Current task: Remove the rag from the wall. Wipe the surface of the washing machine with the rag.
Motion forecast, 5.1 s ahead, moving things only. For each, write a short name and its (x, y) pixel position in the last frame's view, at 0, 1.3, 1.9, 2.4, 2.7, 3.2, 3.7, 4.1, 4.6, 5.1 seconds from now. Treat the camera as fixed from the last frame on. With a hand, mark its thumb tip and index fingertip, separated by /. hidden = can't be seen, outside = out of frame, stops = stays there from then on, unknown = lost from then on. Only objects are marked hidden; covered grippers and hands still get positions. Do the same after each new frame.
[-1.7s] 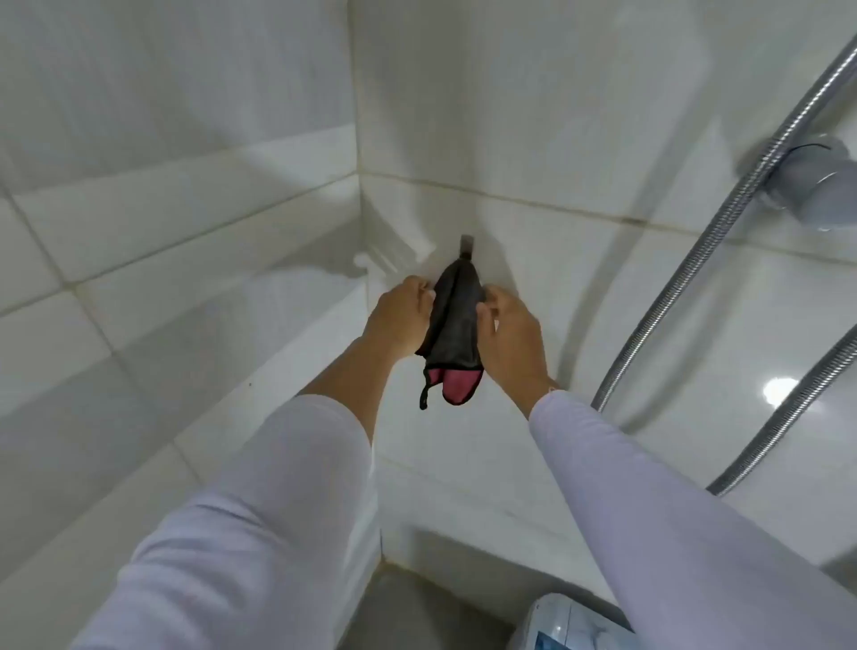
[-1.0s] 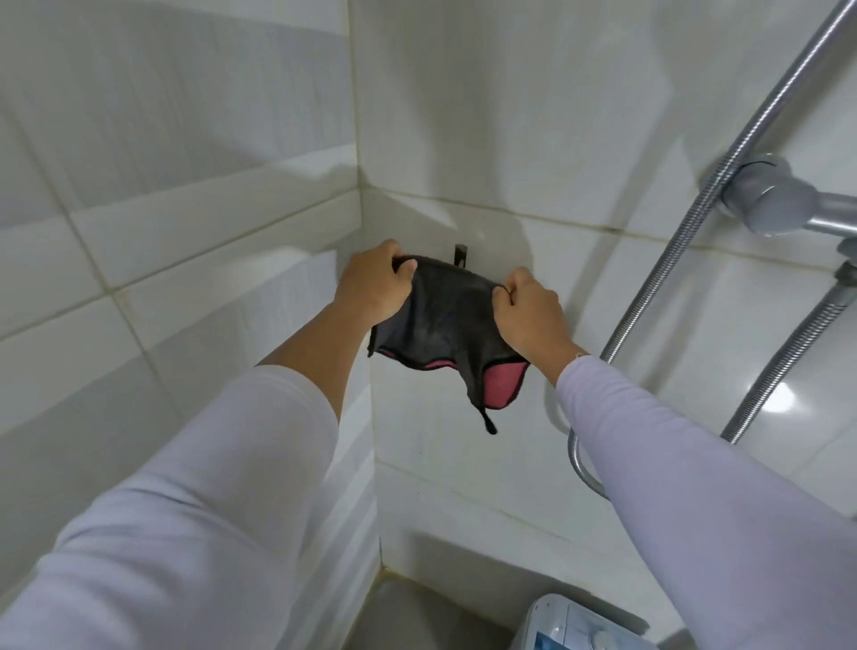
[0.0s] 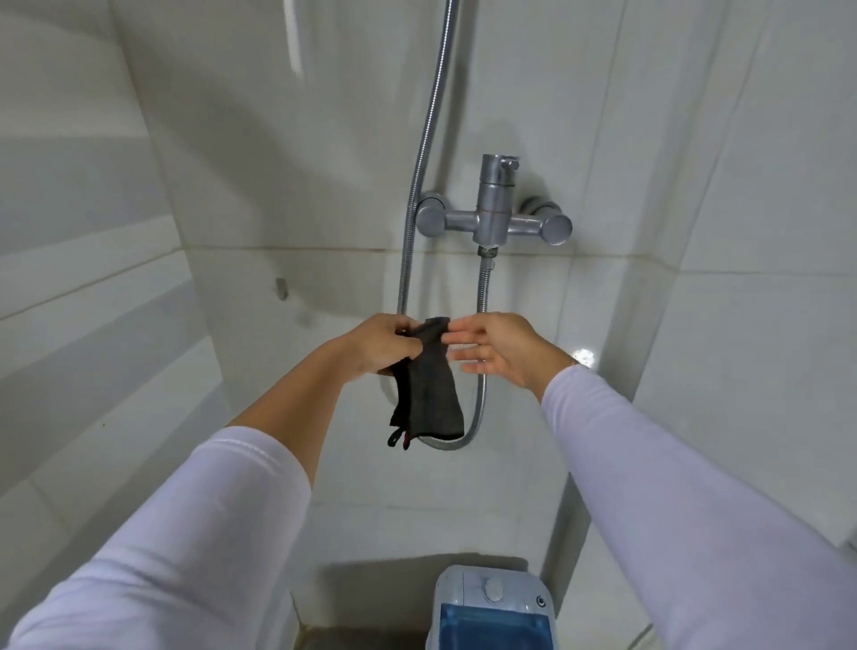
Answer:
dark gray and pink rag: (428, 383) (558, 552) (550, 592) outside outside (549, 589) (535, 589) (536, 618) (539, 593) (553, 612)
left hand: (414, 351)/(430, 344) (535, 548)/(543, 524) (531, 580)/(527, 565) (545, 641)/(538, 620) (520, 634)/(516, 607) (488, 624)/(488, 574) (487, 624)/(489, 571) (486, 623)/(489, 574) (487, 621)/(497, 581) (485, 621)/(495, 578)
right hand: (462, 325)/(448, 328) (569, 552)/(562, 536) (555, 604)/(564, 588) outside outside (559, 594)/(552, 578) (544, 596)/(532, 575) (546, 626)/(533, 617) (551, 599)/(528, 577) (565, 622)/(549, 605)

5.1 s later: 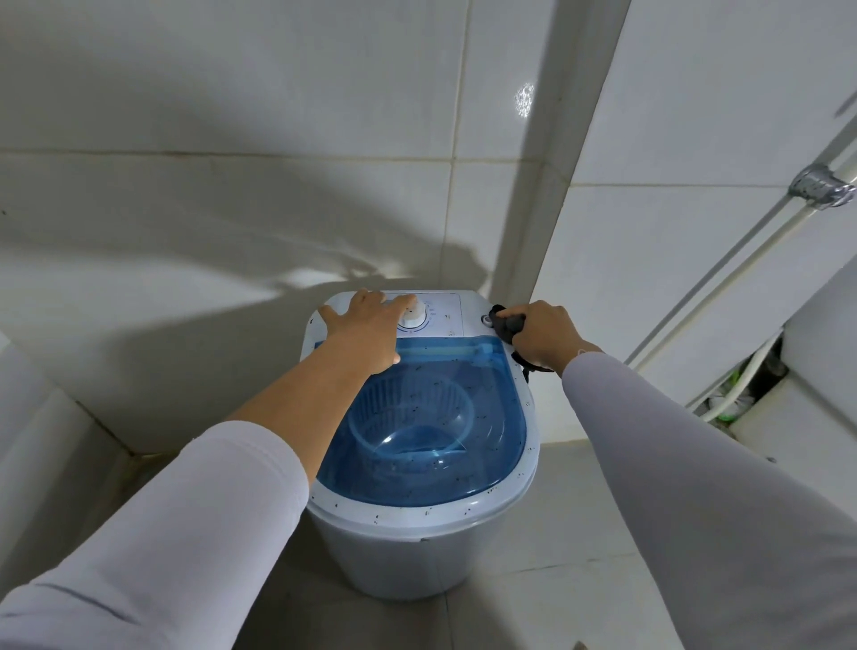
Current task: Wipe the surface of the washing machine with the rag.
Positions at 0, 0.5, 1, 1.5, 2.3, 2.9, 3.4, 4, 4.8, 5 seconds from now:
dark gray and pink rag: (508, 326) (523, 361) (544, 417) (539, 410) (523, 492) (459, 519) (354, 577) (430, 449) (351, 493) (331, 495)
left hand: (393, 355)/(409, 293) (392, 353)/(386, 278) (386, 368)/(379, 301) (382, 410)/(378, 326) (375, 430)/(375, 338) (378, 429)/(376, 336) (383, 428)/(360, 335) (343, 433)/(266, 388) (387, 515)/(254, 462) (387, 517)/(257, 459)
right hand: (528, 330)/(499, 321) (537, 360)/(504, 350) (552, 423)/(522, 420) (553, 412)/(519, 395) (534, 500)/(514, 490) (465, 528)/(455, 514) (367, 589)/(355, 565) (428, 451)/(383, 440) (378, 493)/(332, 515) (353, 500)/(312, 516)

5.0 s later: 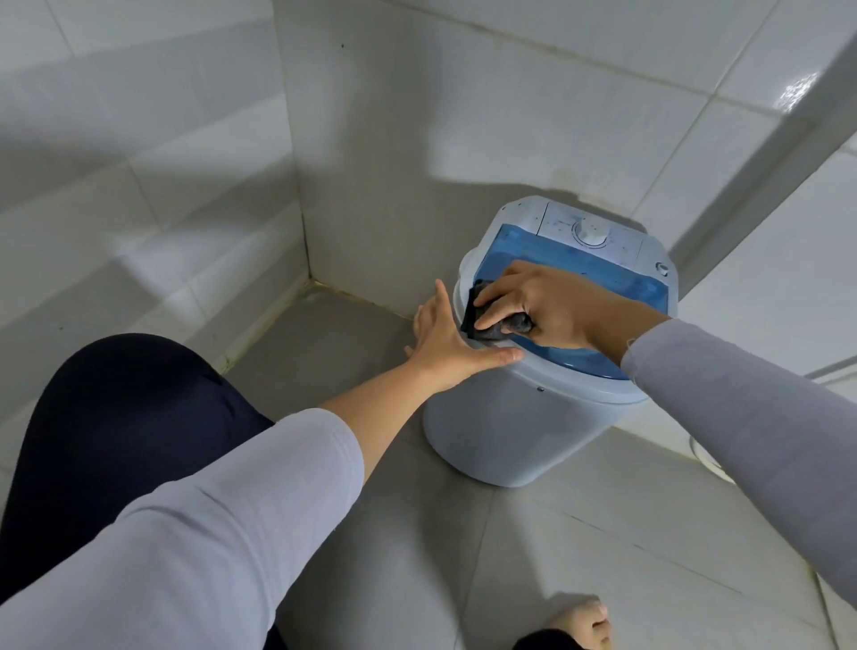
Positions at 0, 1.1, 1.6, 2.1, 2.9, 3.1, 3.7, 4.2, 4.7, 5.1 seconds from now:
dark gray and pink rag: (490, 316) (487, 244) (540, 194) (516, 227) (522, 198) (542, 201) (574, 211) (561, 207) (554, 233) (588, 190)
left hand: (522, 354)/(436, 280) (481, 273)/(431, 220) (482, 247)/(440, 200) (499, 240)/(470, 190) (498, 242)/(467, 187) (498, 243)/(468, 187) (507, 236)/(481, 180) (507, 234)/(484, 177) (507, 234)/(483, 177) (520, 223)/(487, 170)
right hand: (504, 328)/(471, 324) (503, 235)/(471, 239) (545, 183)/(524, 178) (531, 233)/(492, 222) (530, 193)/(511, 188) (553, 192)/(540, 191) (553, 191)/(569, 194) (575, 204)/(550, 198) (570, 226)/(538, 224) (606, 184)/(570, 188)

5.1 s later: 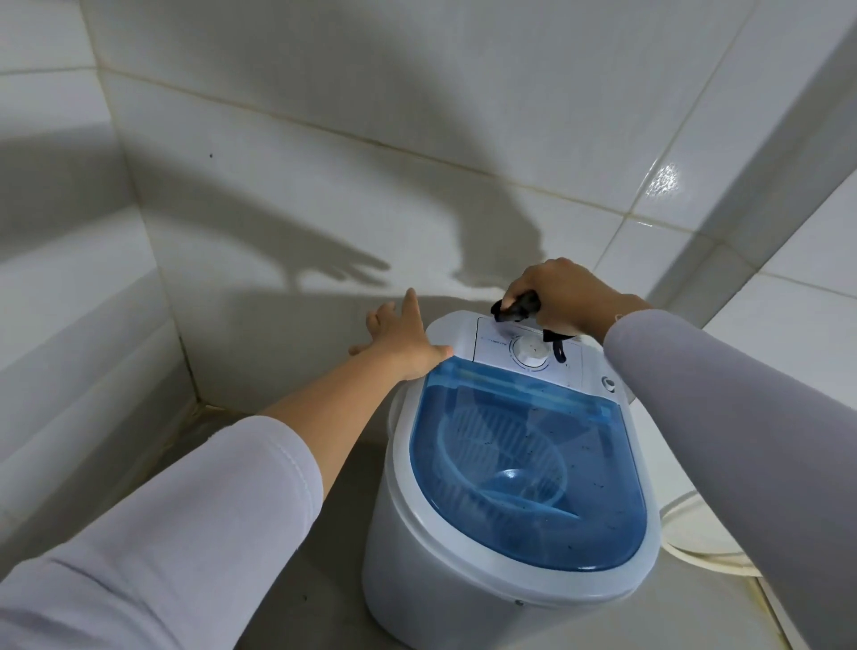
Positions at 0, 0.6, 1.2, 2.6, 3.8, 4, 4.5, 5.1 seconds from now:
dark gray and pink rag: (522, 310) (539, 327) (567, 361) (536, 343) (451, 333) (444, 332) (451, 350) (432, 344)
left hand: (453, 348)/(405, 286) (459, 345)/(419, 280) (457, 343)/(408, 285) (458, 343)/(408, 288) (430, 397)/(381, 345) (432, 401)/(382, 349) (432, 408)/(380, 344) (427, 405)/(375, 336)
right hand: (540, 303)/(502, 306) (558, 324)/(512, 329) (584, 364)/(553, 355) (553, 342)/(523, 330) (455, 318)/(446, 289) (445, 308)/(451, 280) (480, 334)/(450, 312) (452, 345)/(419, 305)

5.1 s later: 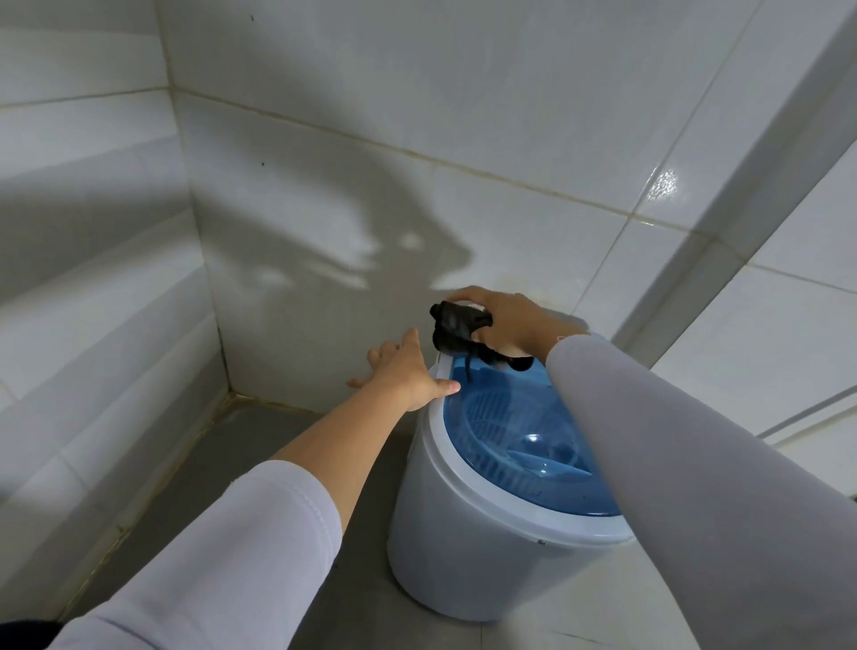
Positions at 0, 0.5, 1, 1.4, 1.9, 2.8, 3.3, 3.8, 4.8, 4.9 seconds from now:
dark gray and pink rag: (461, 330) (449, 341) (463, 345) (494, 352) (540, 362) (632, 394) (513, 341) (462, 374) (553, 399) (565, 403)
left hand: (456, 383)/(407, 325) (457, 384)/(403, 325) (456, 384)/(408, 321) (457, 384)/(419, 317) (459, 384)/(426, 319) (455, 382)/(429, 319) (463, 406)/(424, 341) stops
right hand: (479, 330)/(449, 296) (462, 358)/(437, 334) (493, 365)/(455, 342) (525, 375)/(483, 350) (562, 392)/(530, 359) (643, 412)/(620, 384) (546, 355)/(507, 318) (489, 382)/(451, 361) (583, 397)/(547, 390) (595, 402)/(559, 395)

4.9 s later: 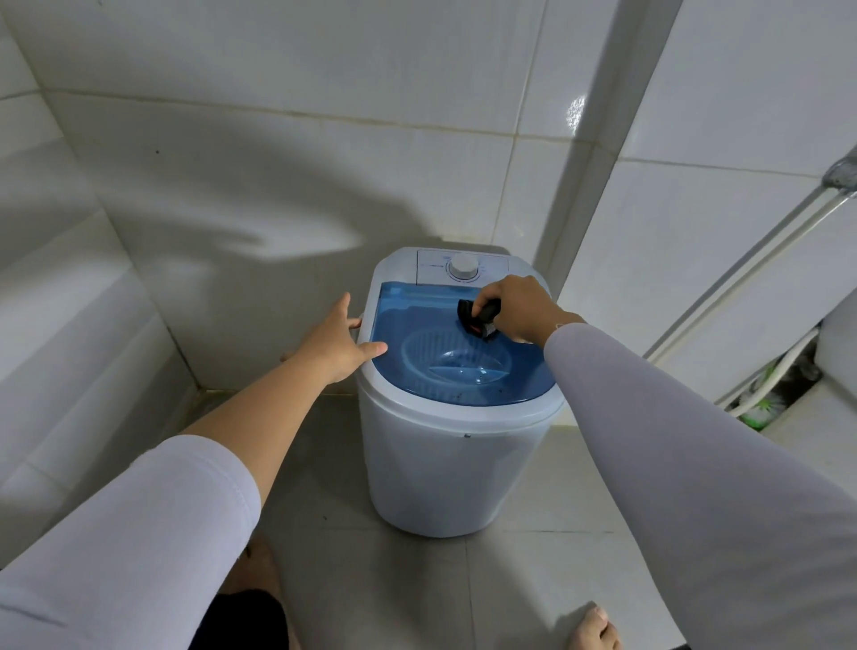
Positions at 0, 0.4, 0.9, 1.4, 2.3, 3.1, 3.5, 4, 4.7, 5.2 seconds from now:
dark gray and pink rag: (479, 318) (530, 326) (471, 286) (383, 325) (447, 340) (542, 357) (467, 319) (389, 347) (468, 362) (543, 377)
left hand: (383, 342)/(342, 290) (385, 342)/(346, 289) (392, 352)/(349, 298) (390, 356)/(338, 304) (388, 358)/(340, 303) (387, 356)/(343, 303) (390, 370)/(344, 314) (385, 378)/(340, 318) stops
right hand: (503, 310)/(474, 311) (559, 323)/(529, 322) (498, 281)/(466, 277) (409, 313)/(371, 307) (477, 321)/(434, 329) (575, 345)/(533, 346) (499, 303)/(457, 304) (416, 330)/(375, 330) (505, 340)/(458, 351) (580, 364)/(533, 367)

